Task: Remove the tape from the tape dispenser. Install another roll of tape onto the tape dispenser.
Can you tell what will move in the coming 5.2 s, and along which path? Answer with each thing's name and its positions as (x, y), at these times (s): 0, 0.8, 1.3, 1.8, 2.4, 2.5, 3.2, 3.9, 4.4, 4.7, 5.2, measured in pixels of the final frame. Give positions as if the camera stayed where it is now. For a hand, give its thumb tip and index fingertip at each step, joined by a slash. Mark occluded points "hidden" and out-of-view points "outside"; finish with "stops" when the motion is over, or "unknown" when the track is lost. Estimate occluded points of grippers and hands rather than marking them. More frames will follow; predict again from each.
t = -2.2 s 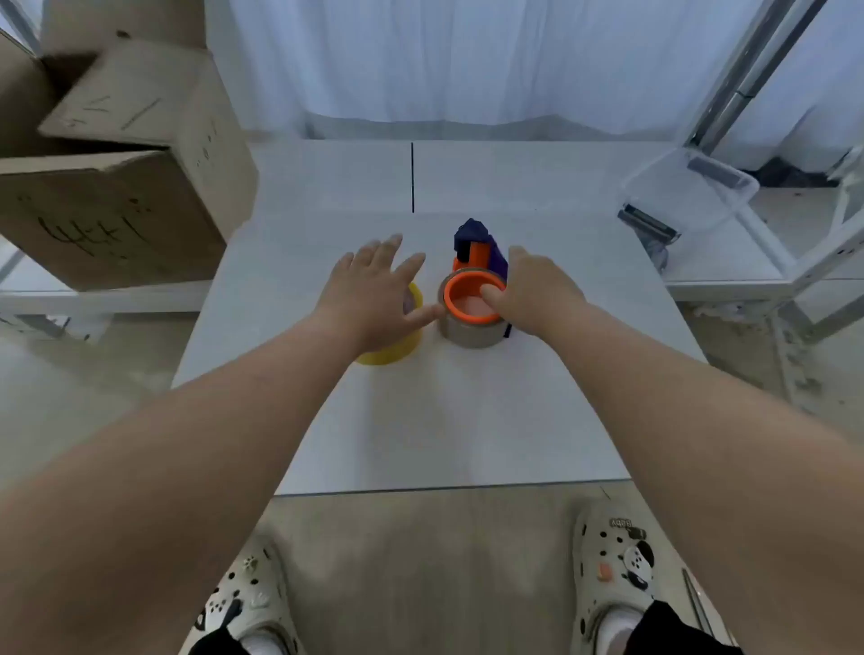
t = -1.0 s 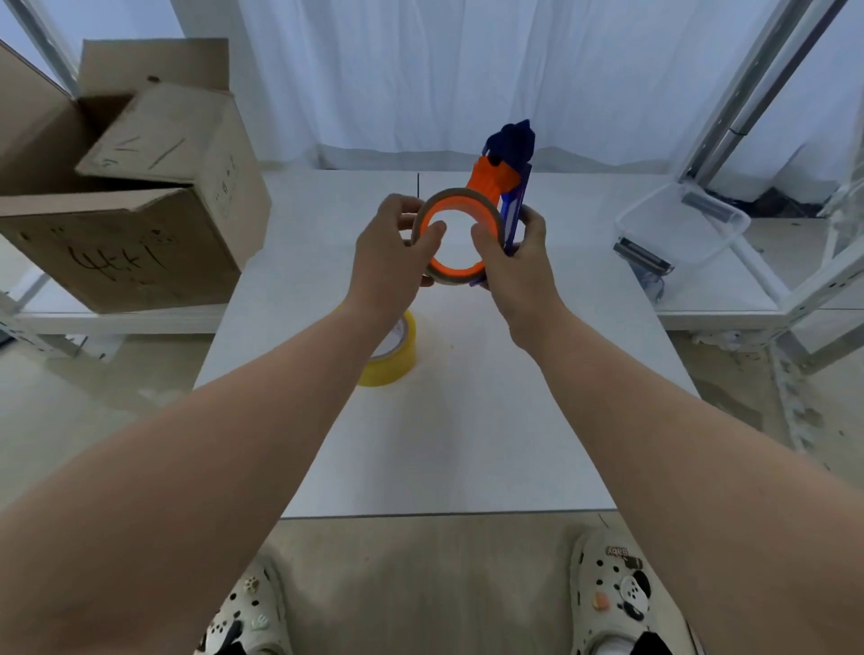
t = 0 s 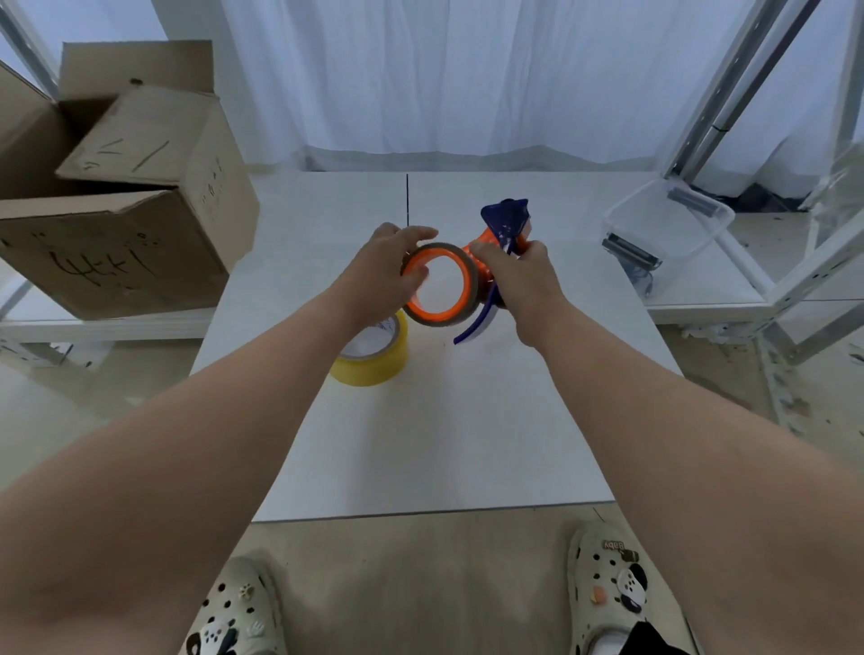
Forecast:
orange and blue tape dispenser: (483, 257) (484, 258) (481, 264) (502, 287) (490, 306) (484, 307) (458, 302) (502, 219) (521, 222) (514, 208) (499, 213)
thin brown tape roll: (440, 284) (437, 274) (437, 265) (411, 248) (423, 276) (419, 279) (401, 293) stops
yellow tape roll: (369, 347) (369, 347) (369, 347) (369, 347) (369, 347) (369, 347) (361, 344) (397, 279) (410, 257) (413, 250) (410, 245)
left hand: (430, 262)/(434, 222) (447, 313)/(443, 218) (465, 290)/(421, 218) (436, 272)/(381, 209) (436, 297)/(400, 238) (428, 293)/(393, 236) (337, 333)/(325, 334) (384, 229)/(369, 208) (389, 213)/(373, 190) (406, 176)/(395, 160) (397, 176)/(393, 195)
right hand: (470, 248)/(489, 250) (470, 241)/(512, 234) (477, 235)/(513, 224) (513, 253)/(540, 243) (487, 292)/(491, 287) (481, 288)/(486, 292) (443, 303)/(463, 291) (480, 209)/(538, 201) (489, 232)/(548, 214) (487, 226)/(511, 210) (495, 186)/(500, 207)

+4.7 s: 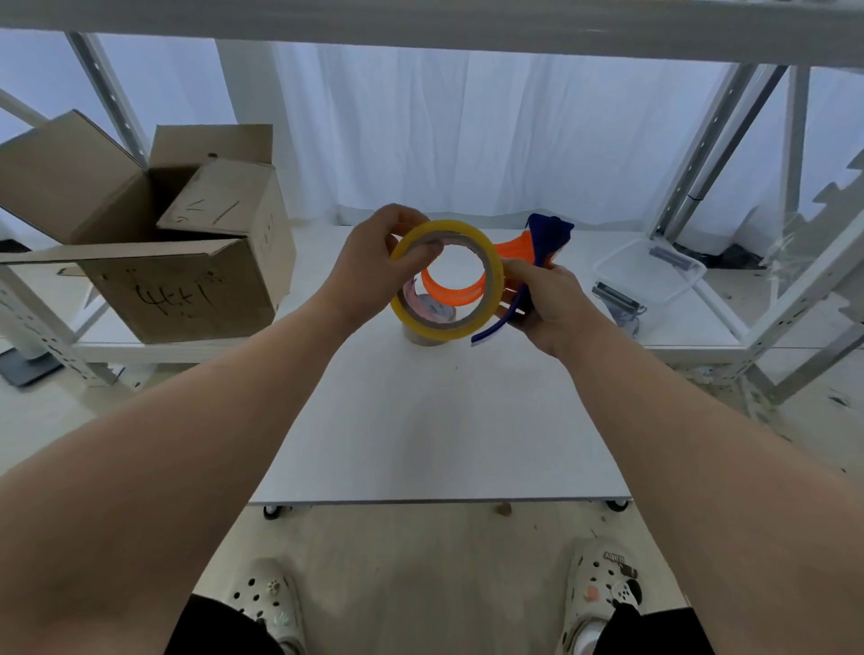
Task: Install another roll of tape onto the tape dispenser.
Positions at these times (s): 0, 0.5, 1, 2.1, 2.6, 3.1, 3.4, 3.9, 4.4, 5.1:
orange and blue tape dispenser: (513, 258) (502, 261) (487, 260) (462, 308) (469, 315) (463, 307) (463, 306) (467, 313) (462, 311) (467, 341)
yellow tape roll: (447, 280) (442, 278) (436, 290) (427, 319) (426, 321) (425, 306) (427, 309) (430, 317) (430, 314) (434, 322)
left hand: (438, 234)/(430, 224) (431, 234)/(425, 246) (431, 250)/(412, 252) (446, 262)/(434, 275) (448, 271)/(434, 278) (433, 266)/(423, 281) (417, 279)/(427, 290) (429, 288)/(417, 302) (443, 275)/(432, 290) (453, 287)/(451, 265)
right hand: (493, 270)/(511, 259) (499, 242)/(503, 257) (470, 261)/(498, 248) (463, 279)/(493, 215) (443, 325)/(449, 283) (445, 312)/(452, 267) (451, 317)/(454, 267) (455, 319)/(451, 278) (453, 316)/(452, 272) (454, 311)/(446, 287)

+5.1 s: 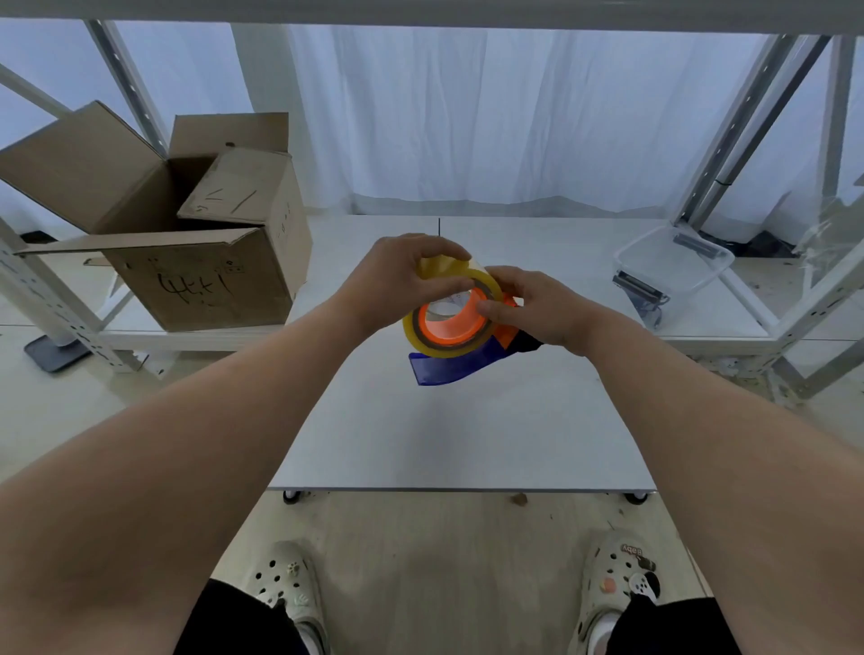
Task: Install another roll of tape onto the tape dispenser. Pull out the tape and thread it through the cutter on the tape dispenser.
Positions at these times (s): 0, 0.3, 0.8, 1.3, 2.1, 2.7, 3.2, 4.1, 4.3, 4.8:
orange and blue tape dispenser: (486, 330) (492, 334) (487, 308) (508, 227) (505, 220) (498, 224) (506, 223) (541, 210) (551, 211) (537, 213)
yellow tape roll: (452, 311) (457, 313) (457, 291) (472, 268) (482, 270) (482, 276) (493, 277) (510, 262) (521, 260) (504, 265)
left hand: (472, 275)/(470, 253) (477, 268)/(459, 255) (464, 242)/(436, 243) (451, 216)/(458, 207) (453, 233)/(453, 223) (461, 233)/(461, 214) (444, 193)/(451, 228) (467, 211)/(481, 203) (481, 217)/(488, 211) (485, 217)/(476, 206)
right hand: (472, 299)/(464, 275) (474, 292)/(463, 278) (484, 265)/(527, 228) (494, 242)/(494, 235) (504, 219)/(511, 216) (492, 220)/(509, 213) (509, 214)/(511, 206) (544, 211)/(534, 215) (555, 214)/(545, 216) (541, 214)/(531, 219)

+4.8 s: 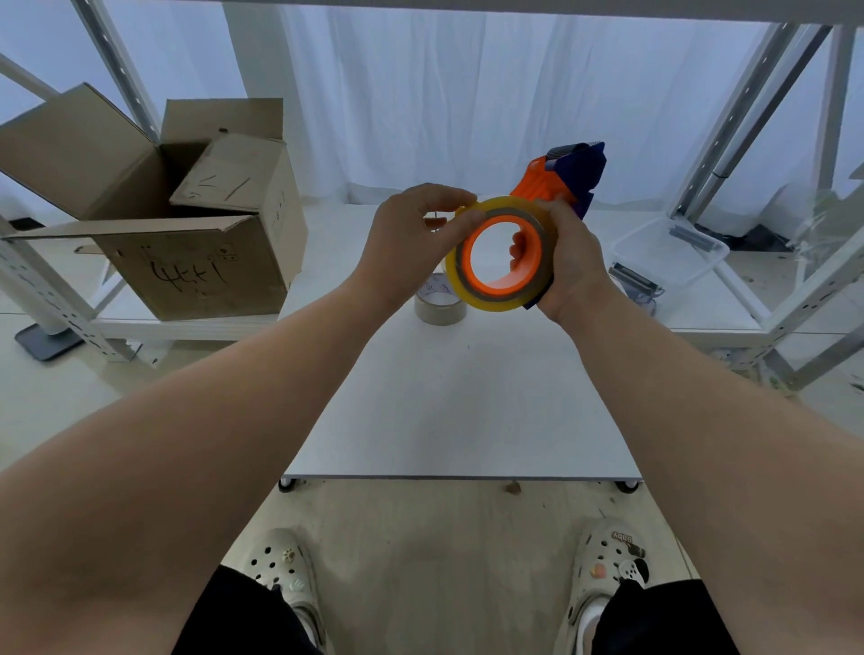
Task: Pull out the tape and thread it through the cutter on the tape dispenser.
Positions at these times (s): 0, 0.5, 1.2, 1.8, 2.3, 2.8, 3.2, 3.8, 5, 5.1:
orange and blue tape dispenser: (533, 201) (479, 246) (476, 262) (471, 269) (471, 271) (475, 275) (472, 271) (468, 276) stops
yellow tape roll: (499, 254) (445, 262) (444, 270) (437, 267) (436, 270) (444, 271) (442, 269) stops
left hand: (481, 204)/(472, 194) (476, 256)/(447, 221) (477, 286)/(462, 231) (465, 281)/(453, 228) (461, 283)/(453, 231) (470, 286)/(460, 235) (469, 282)/(457, 229) (464, 287)/(453, 236) stops
right hand: (537, 203)/(528, 207) (504, 227)/(521, 238) (472, 269)/(470, 265) (472, 263)/(463, 259) (467, 266)/(462, 267) (472, 270)/(470, 276) (478, 266)/(468, 263) (463, 274)/(458, 274) (461, 267)/(463, 277) (462, 265)/(466, 277)

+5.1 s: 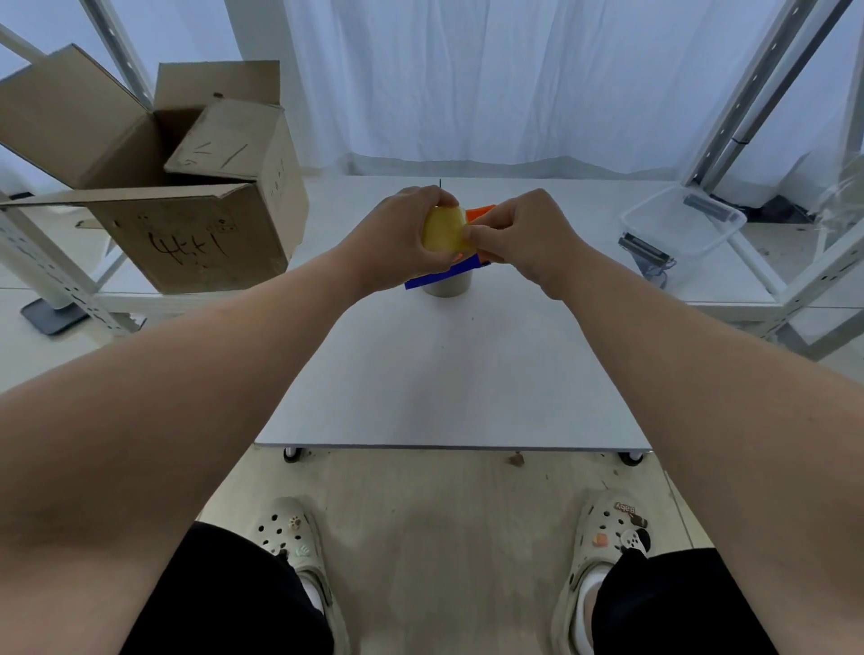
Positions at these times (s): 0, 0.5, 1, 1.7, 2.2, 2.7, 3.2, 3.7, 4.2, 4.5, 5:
orange and blue tape dispenser: (470, 240) (476, 236) (482, 234) (481, 237) (486, 231) (482, 227) (487, 228) (490, 227) (484, 223) stops
yellow tape roll: (437, 236) (445, 236) (450, 231) (447, 237) (453, 232) (449, 224) (454, 228) (456, 229) (450, 229) (451, 233) (449, 224)
left hand: (466, 256)/(457, 200) (470, 258)/(460, 204) (472, 258)/(460, 204) (469, 271)/(447, 215) (477, 265)/(454, 212) (470, 260)/(445, 206) (474, 264)/(451, 205) (472, 263)/(453, 207) (467, 264)/(445, 207) (468, 266)/(450, 212) (469, 261)/(446, 198)
right hand: (465, 230)/(469, 243) (465, 225)/(471, 237) (481, 220)/(486, 239) (471, 219)/(459, 212) (479, 209)/(469, 201) (468, 197)/(468, 197) (470, 194)/(476, 202) (477, 202)/(472, 197) (467, 191)/(469, 195) (473, 209)/(468, 203) (469, 206)/(471, 193)

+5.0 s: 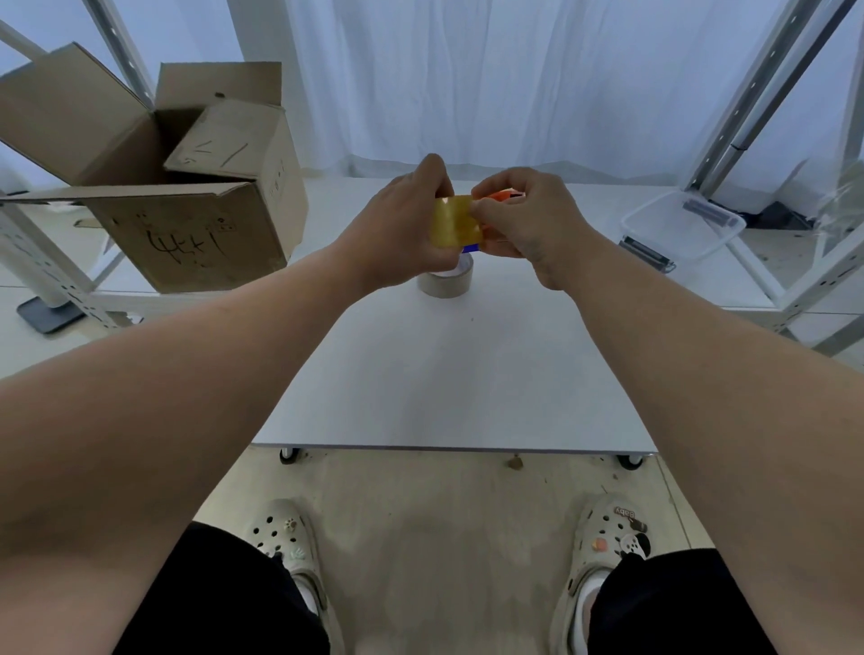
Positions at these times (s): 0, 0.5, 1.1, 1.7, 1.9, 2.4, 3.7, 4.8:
orange and blue tape dispenser: (481, 223) (480, 217) (475, 226) (479, 223) (479, 227) (487, 243) (481, 244) (462, 244)
left hand: (469, 260)/(447, 197) (463, 251)/(443, 190) (464, 260)/(449, 201) (464, 255)/(453, 195) (465, 261)/(452, 198) (473, 266)/(457, 203) (464, 271)/(454, 209) (463, 244)/(433, 196)
right hand: (469, 204)/(472, 192) (464, 192)/(473, 180) (469, 214)/(475, 210) (466, 199)/(477, 204) (470, 204)/(482, 207) (485, 200)/(486, 217) (478, 209)/(482, 222) (455, 204)/(462, 213)

